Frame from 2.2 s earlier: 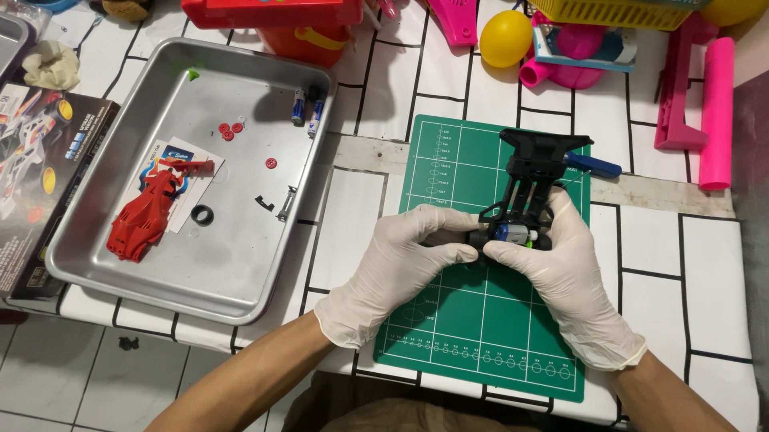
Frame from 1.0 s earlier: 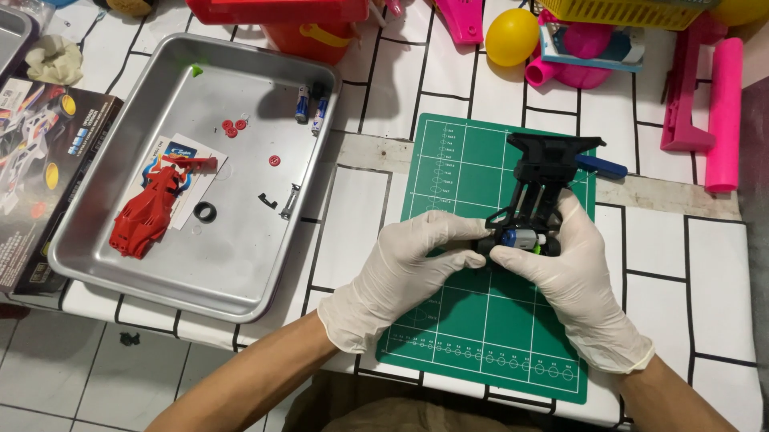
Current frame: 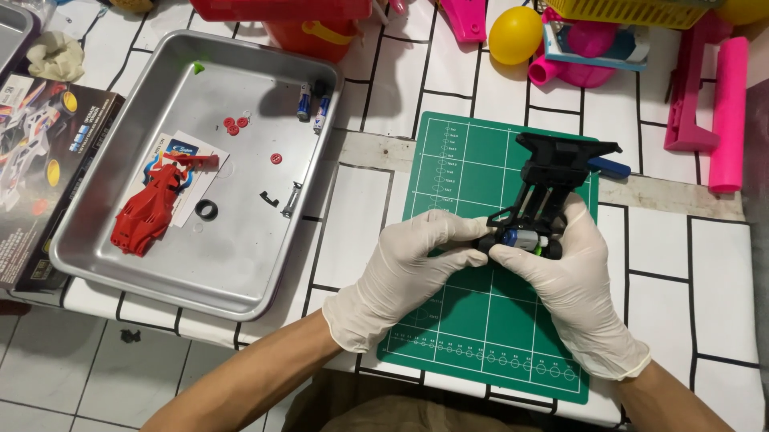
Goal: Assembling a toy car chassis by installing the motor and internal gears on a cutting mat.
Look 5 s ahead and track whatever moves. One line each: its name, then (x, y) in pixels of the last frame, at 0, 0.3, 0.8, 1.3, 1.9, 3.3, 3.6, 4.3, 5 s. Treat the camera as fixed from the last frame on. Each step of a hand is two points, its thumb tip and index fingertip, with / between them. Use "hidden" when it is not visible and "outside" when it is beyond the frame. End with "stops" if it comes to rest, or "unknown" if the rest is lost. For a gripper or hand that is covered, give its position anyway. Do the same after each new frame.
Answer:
black toy car chassis with motor: (544, 197) (542, 195) (542, 198) (545, 204) (549, 210) (535, 196) (533, 200) (516, 190) (514, 188)
left hand: (484, 264)/(487, 230) (482, 256)/(483, 228) (482, 258)/(481, 229) (482, 261)/(486, 228) (482, 258)/(480, 225) (473, 255)/(470, 232) (473, 258)/(469, 234) (468, 238)/(476, 194) (463, 227)/(472, 202)
right hand: (492, 248)/(529, 192) (493, 246)/(524, 189) (492, 247)/(526, 194) (490, 249)/(531, 196) (492, 251)/(534, 212) (489, 244)/(521, 188) (487, 247)/(520, 188) (538, 205)/(508, 175) (515, 232)/(506, 175)

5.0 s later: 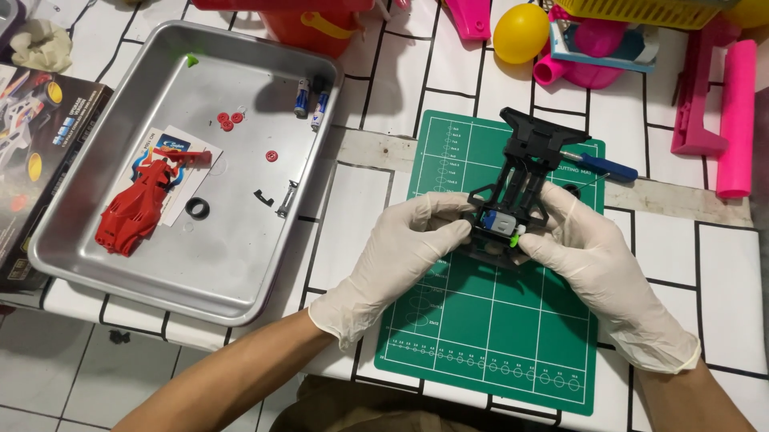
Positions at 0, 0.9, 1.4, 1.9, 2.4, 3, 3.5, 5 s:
black toy car chassis with motor: (520, 190) (487, 220) (484, 226) (483, 224) (484, 225) (487, 226) (486, 229) (490, 233)
black wheel with metal axle: (571, 192) (571, 192) (571, 192) (571, 192) (571, 192) hidden hidden (547, 208)
left hand: (466, 229)/(475, 203) (469, 223)/(479, 220) (473, 230)/(475, 237) (467, 230)/(475, 219) (467, 235)/(466, 210) (465, 232)/(469, 208) (464, 231)/(468, 209) (468, 238)/(472, 215)
right hand: (520, 235)/(511, 175) (516, 239)/(513, 190) (494, 258)/(506, 204) (551, 226)/(563, 195) (578, 195)/(587, 157) (570, 193)/(562, 171) (546, 208)/(541, 201) (540, 222)/(543, 192)

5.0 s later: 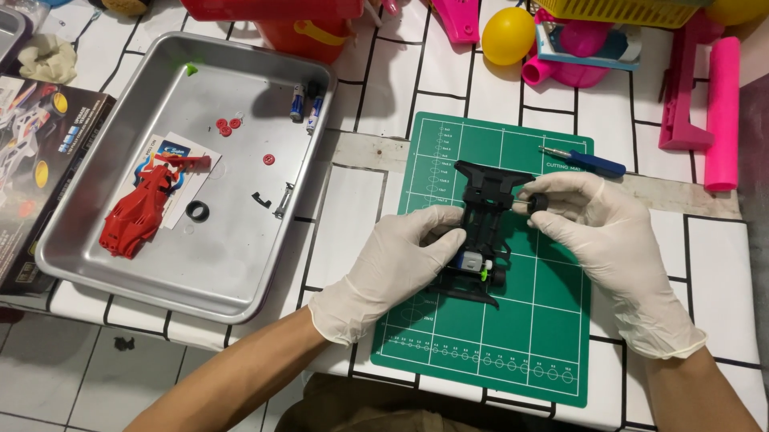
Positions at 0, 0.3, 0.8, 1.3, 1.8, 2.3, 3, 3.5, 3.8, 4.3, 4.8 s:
black toy car chassis with motor: (482, 230) (486, 235) (487, 236) (498, 243) (510, 258) (514, 261) stops
black wheel with metal axle: (536, 204) (528, 207) (530, 209) hidden hidden hidden hidden hidden hidden hidden (554, 230)
small black wheel hub: (314, 89) (314, 89) (314, 89) (314, 89) (314, 89) hidden hidden (360, 117) (460, 207) (478, 220) (477, 220)
left hand: (460, 235)/(465, 213) (464, 239)/(471, 219) (466, 241)/(472, 220) (475, 249)/(486, 227) (492, 266)/(492, 235) (319, 126)/(324, 93) (302, 93)/(324, 88) (357, 117)/(371, 108) (459, 208)/(472, 189) (488, 240)/(485, 204) (489, 237)/(487, 206)
right hand: (530, 218)/(533, 188) (526, 221)/(531, 193) (526, 223)/(536, 196) (530, 215)/(535, 155) (505, 223)/(527, 156) (505, 228)/(528, 158) (507, 231)/(525, 160) (507, 234)/(523, 161) (506, 233)/(523, 159) (504, 235)/(533, 156) (500, 236)/(527, 159)

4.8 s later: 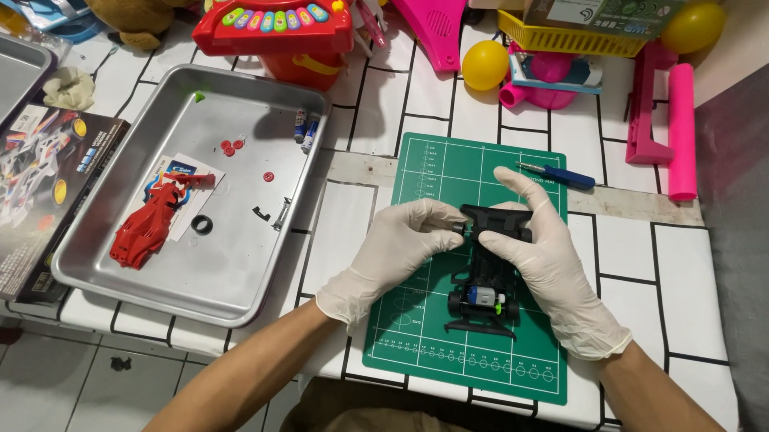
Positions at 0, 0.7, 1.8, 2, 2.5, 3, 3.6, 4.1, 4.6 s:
small black wheel hub: (458, 228) (460, 227) (462, 242) (464, 240) (463, 244) (465, 238) (465, 234) stops
left hand: (469, 244)/(466, 215) (470, 245)/(465, 216) (472, 253)/(468, 227) (477, 253)/(469, 228) (471, 259)/(463, 241) (467, 249)/(464, 240) (463, 248)/(462, 238) (215, 213)/(224, 185) (214, 235)/(207, 219)
right hand: (479, 242)/(501, 173) (480, 242)/(503, 173) (478, 249)/(494, 185) (476, 248)/(494, 187) (470, 251)/(488, 196) (481, 246)/(492, 195) (480, 238)/(489, 190) stops

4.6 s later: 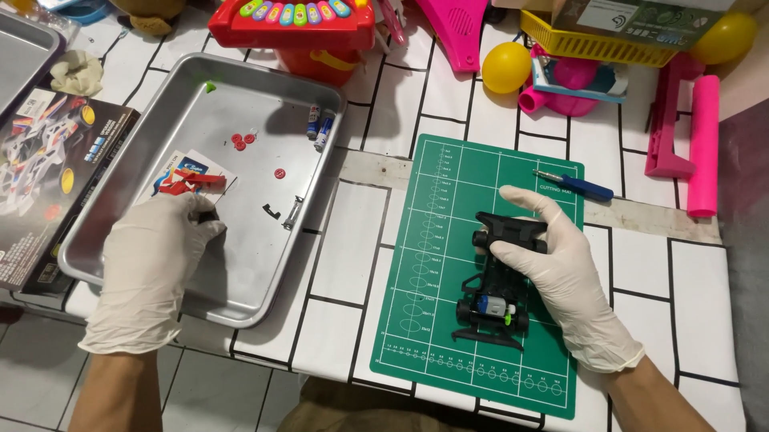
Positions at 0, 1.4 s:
black rubber tire ring: (209, 217) (479, 237)
left hand: (219, 228)/(212, 212) (477, 253)/(477, 229)

